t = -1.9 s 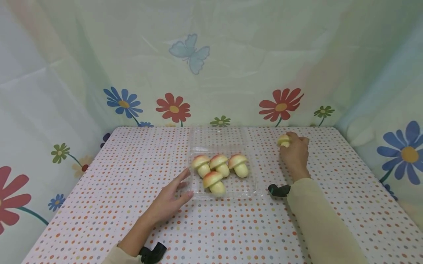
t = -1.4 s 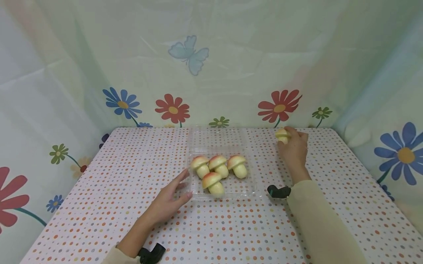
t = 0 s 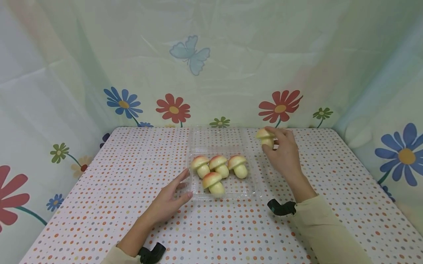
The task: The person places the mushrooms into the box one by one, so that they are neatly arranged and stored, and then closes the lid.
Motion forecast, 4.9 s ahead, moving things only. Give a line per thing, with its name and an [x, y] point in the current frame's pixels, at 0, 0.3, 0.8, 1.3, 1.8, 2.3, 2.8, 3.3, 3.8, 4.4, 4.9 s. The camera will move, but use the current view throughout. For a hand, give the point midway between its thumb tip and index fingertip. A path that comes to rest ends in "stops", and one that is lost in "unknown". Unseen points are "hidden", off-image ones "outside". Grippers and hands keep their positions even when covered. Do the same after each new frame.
red-capped toy mushroom: [266, 138] [262, 139] [252, 148] [241, 165] [236, 173] [235, 180] stops
right hand: [275, 137] [271, 138] [261, 148] [250, 162] [244, 174] [242, 179] [243, 182] [244, 181] [244, 182] [244, 179] [248, 165]

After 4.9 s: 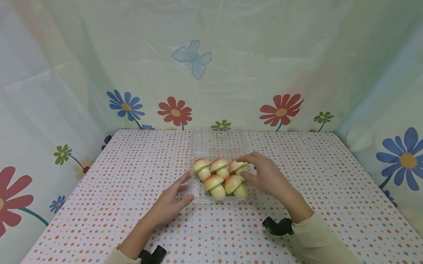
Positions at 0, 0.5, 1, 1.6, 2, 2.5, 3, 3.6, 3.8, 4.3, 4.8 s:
clear plastic box's hinged lid: [220, 142] [220, 142] [220, 142] [220, 142] [220, 142] [220, 142] [220, 140] [220, 136] [220, 134] [221, 127] [221, 125]
right hand: [249, 168] [252, 158] [254, 149] [255, 145] [256, 146] [256, 146] stops

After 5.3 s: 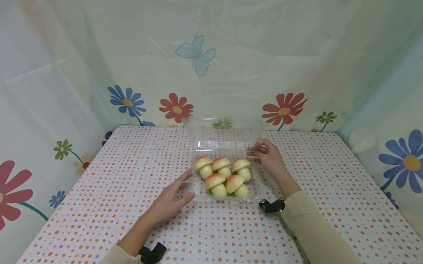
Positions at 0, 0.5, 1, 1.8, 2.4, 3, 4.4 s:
clear plastic box's hinged lid: [223, 133] [223, 148] [224, 160] [222, 170] [223, 172] stops
right hand: [263, 150] [268, 150] [266, 153] [266, 165] [268, 176] [269, 181] [269, 184]

